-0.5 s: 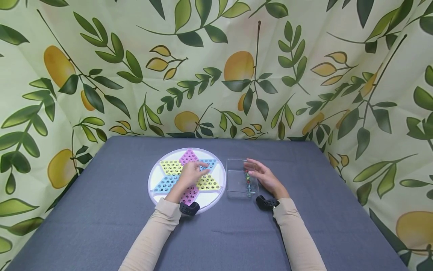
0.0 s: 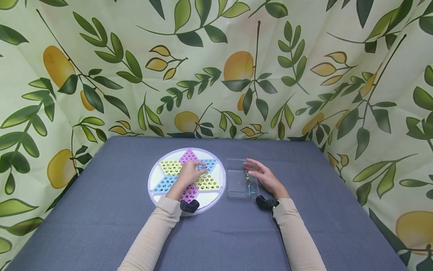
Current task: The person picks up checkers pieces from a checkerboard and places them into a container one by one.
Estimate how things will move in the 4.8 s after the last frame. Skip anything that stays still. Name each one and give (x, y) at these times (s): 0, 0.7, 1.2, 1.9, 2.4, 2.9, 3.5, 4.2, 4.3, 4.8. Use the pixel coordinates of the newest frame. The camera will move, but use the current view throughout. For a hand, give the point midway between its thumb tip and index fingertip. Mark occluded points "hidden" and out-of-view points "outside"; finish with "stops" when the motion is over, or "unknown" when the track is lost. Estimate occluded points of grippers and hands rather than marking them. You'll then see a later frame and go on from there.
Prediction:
blue glass marble: (201, 168) (201, 168) (201, 168) (202, 168) (205, 167) (209, 167) (213, 167) (217, 170) (218, 171) (221, 173)
left hand: (208, 169) (207, 170) (206, 170) (207, 170) (208, 168) (212, 168) (214, 168) (219, 171) (220, 172) (224, 175)

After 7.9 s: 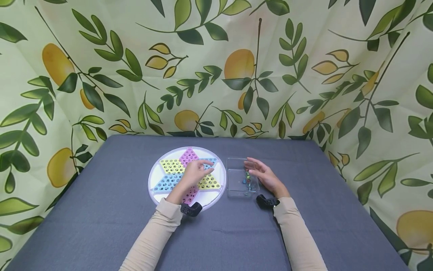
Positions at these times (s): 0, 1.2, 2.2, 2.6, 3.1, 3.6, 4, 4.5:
left hand: (215, 168) (206, 165) (201, 163) (200, 164) (201, 165) (200, 166) (200, 165) (204, 163)

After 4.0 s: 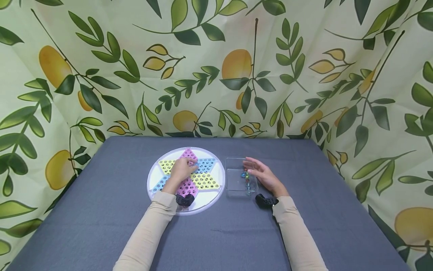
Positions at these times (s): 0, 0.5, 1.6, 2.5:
blue glass marble: (196, 165) (201, 163) (216, 166) (228, 173)
left hand: (199, 165) (203, 163) (219, 167) (230, 175)

